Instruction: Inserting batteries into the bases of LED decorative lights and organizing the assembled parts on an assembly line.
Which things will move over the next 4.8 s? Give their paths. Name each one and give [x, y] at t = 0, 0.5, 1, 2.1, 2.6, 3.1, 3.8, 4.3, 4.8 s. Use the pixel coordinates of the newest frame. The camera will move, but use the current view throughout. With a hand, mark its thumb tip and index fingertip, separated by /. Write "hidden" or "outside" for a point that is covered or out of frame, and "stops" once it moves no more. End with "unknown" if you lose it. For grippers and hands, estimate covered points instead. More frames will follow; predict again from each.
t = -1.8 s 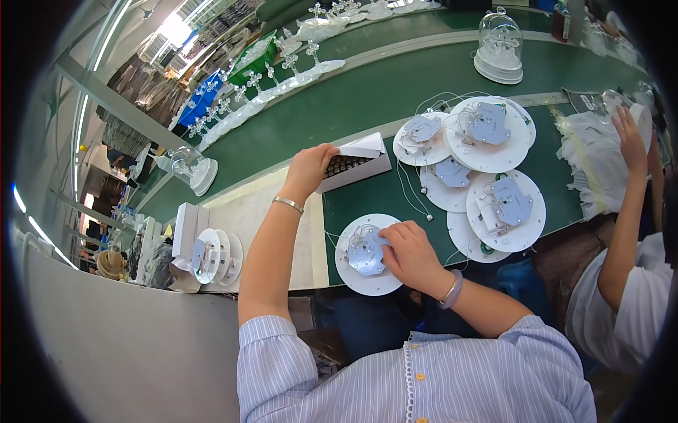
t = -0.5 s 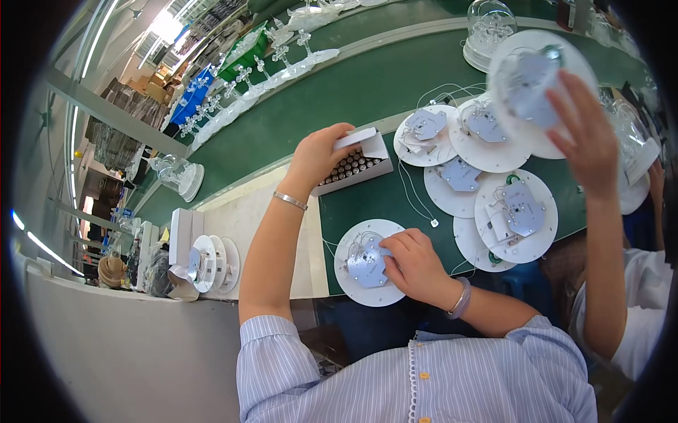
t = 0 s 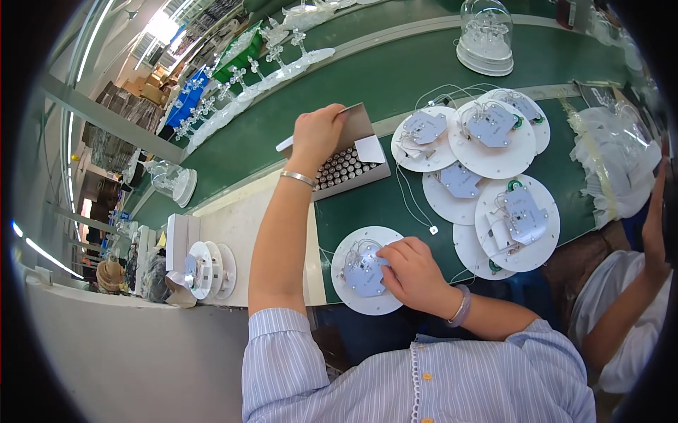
left hand: [348, 113]/[341, 116] [342, 123]/[333, 120] [285, 152]/[291, 152] [333, 145]/[335, 134] [346, 152]/[344, 154] [348, 152]/[343, 154] [312, 180]/[287, 168] [303, 175]/[291, 169] [295, 186]/[291, 178]

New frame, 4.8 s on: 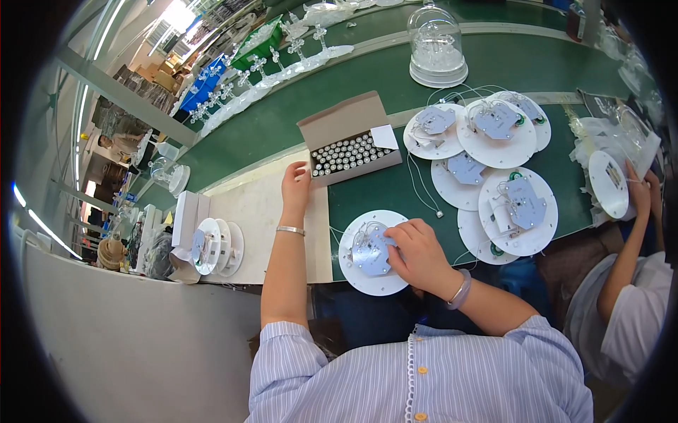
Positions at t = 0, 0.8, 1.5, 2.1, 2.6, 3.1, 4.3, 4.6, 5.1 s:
round white lamp base: [378, 253] [378, 253] [378, 253] [384, 246] [376, 230] stops
left hand: [309, 171]/[305, 164] [394, 146]/[380, 128] [374, 154]/[369, 135] [393, 265]/[386, 221] [364, 238]/[344, 216] [348, 237]/[345, 232] stops
right hand: [394, 250]/[391, 236] [393, 251]/[391, 238] [393, 248]/[390, 234] [408, 233]/[406, 218] [400, 134]/[402, 131] [407, 139]/[406, 128] [395, 143]/[397, 136] stops

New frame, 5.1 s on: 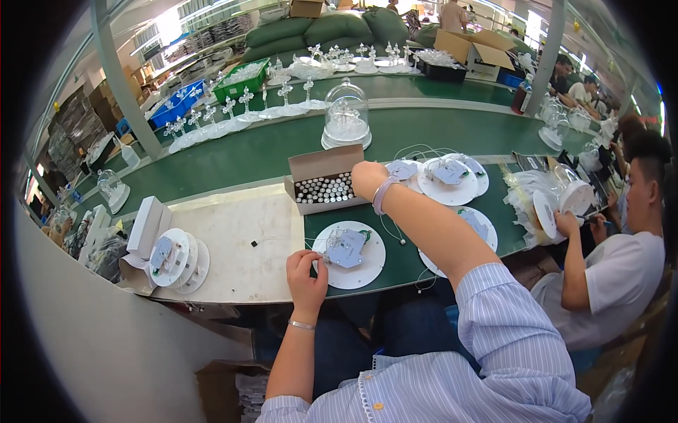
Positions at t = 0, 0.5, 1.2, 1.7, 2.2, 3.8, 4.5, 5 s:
right hand: [361, 185]/[362, 183] [361, 187]/[362, 185] [364, 187]/[364, 186] [358, 185]/[358, 183] [356, 186]/[356, 180] [369, 190]/[367, 196] [357, 176]/[360, 175] [357, 189]/[365, 195]

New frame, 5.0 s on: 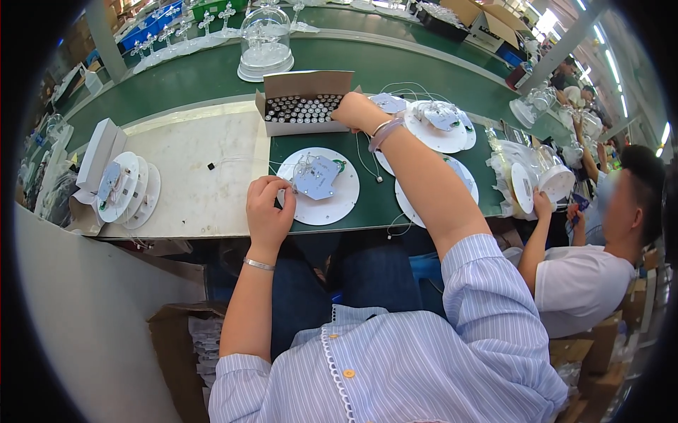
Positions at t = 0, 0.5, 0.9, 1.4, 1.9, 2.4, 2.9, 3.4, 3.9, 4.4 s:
gold and blue battery: hidden hidden [339, 161] [336, 178] [343, 179] [351, 183] [353, 184] [367, 179] [368, 176] [375, 180]
left hand: [288, 190]/[286, 188] [283, 193]/[281, 191] [278, 186]/[275, 184] [271, 182]/[269, 180] [277, 179]/[273, 177] [276, 181]/[272, 179] [276, 180]/[273, 179] [287, 175]/[283, 175] [283, 176]/[281, 175] [279, 180]/[276, 177]
right hand: [337, 116]/[344, 124] [328, 112]/[330, 114] [357, 148]/[346, 168] [348, 172]/[338, 184] [355, 171]/[348, 180] [368, 170]/[356, 184] [365, 167]/[358, 183] [377, 163]/[370, 178] stops

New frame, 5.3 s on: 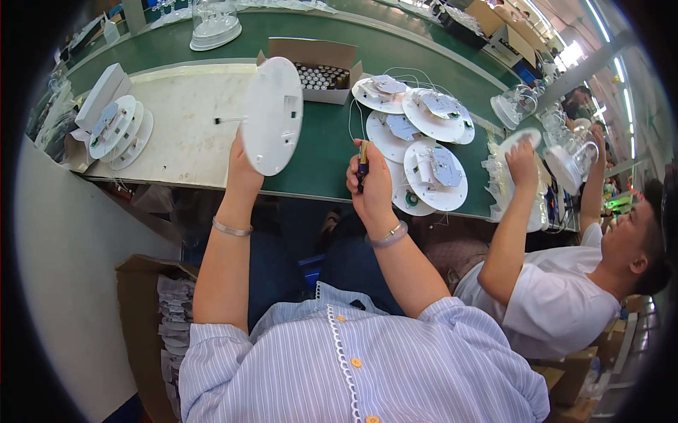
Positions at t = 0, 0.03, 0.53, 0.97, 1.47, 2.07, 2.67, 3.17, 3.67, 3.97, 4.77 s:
round white lamp base: [272, 116] [270, 116] [302, 137] [312, 150] [311, 150] [308, 149] stops
gold and blue battery: [362, 157] [360, 156] [350, 153] [345, 156] [331, 142] [322, 151] [322, 150] [322, 150] [322, 149] [317, 144] [320, 150]
left hand: [266, 127]/[264, 106] [263, 130]/[261, 111] [258, 132]/[282, 120] [288, 139]/[301, 136] [292, 149]/[296, 138] stops
right hand: [372, 143]/[354, 142] [372, 145]/[353, 144] [354, 159]/[348, 149] [350, 163]/[354, 153] [328, 146]/[333, 135] [324, 147]/[324, 134] [323, 147]/[323, 135] [323, 146]/[326, 138] [322, 150]/[323, 134] [333, 141]/[350, 112] [323, 130]/[346, 113]

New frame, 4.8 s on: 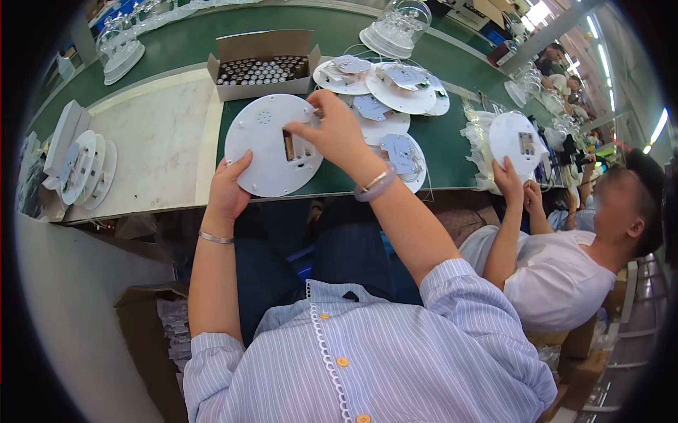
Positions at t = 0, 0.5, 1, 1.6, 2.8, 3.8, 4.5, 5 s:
gold and blue battery: [289, 146] [282, 140] [283, 140] [284, 140] [278, 137] [277, 137] [280, 137] hidden
gold and blue battery: hidden [321, 135] [322, 130] [298, 146] [288, 130] [285, 134] [288, 134] hidden
gold and blue battery: hidden hidden hidden hidden hidden [336, 144] [310, 132] [305, 124]
right hand: [289, 126]/[311, 104] [321, 120]/[303, 121] [323, 119]/[323, 125] [297, 156]/[306, 149] [286, 143]/[296, 132] [331, 131]/[325, 118] [311, 140]/[307, 130] [302, 128]/[309, 117]

